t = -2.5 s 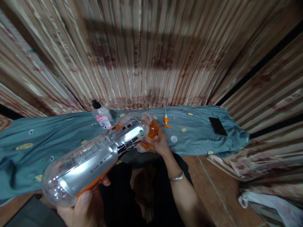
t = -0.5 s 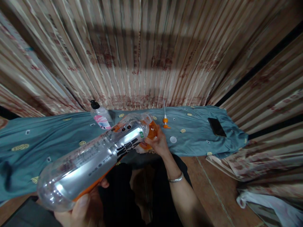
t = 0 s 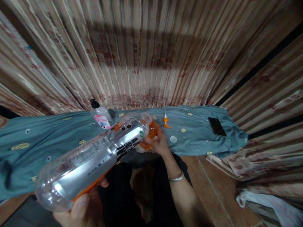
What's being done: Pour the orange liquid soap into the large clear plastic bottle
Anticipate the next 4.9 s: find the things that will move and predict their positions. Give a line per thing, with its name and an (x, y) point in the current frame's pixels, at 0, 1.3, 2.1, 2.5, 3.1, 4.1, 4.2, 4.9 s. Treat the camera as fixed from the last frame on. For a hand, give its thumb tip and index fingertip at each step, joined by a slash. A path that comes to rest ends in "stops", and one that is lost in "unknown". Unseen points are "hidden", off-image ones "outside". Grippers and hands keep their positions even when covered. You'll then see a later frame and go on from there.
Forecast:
left hand: (95, 182)/(71, 164) (95, 182)/(74, 168) (95, 184)/(71, 168) (95, 183)/(71, 167) (92, 186)/(68, 168) (93, 185)/(67, 169) (94, 185)/(68, 170) (95, 185)/(69, 168)

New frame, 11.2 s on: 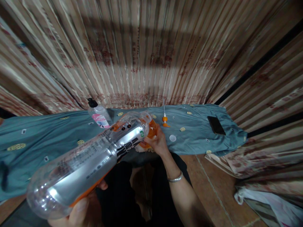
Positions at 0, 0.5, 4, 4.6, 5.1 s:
left hand: (90, 188)/(61, 168) (101, 179)/(55, 159) unknown

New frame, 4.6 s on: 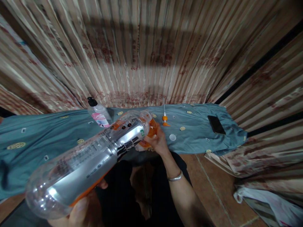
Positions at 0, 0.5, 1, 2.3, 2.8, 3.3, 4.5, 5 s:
left hand: (94, 183)/(64, 162) (91, 187)/(63, 167) (94, 185)/(66, 170) (91, 182)/(82, 186) (92, 181)/(70, 169) (92, 183)/(72, 171) (94, 183)/(68, 167) (93, 183)/(64, 167)

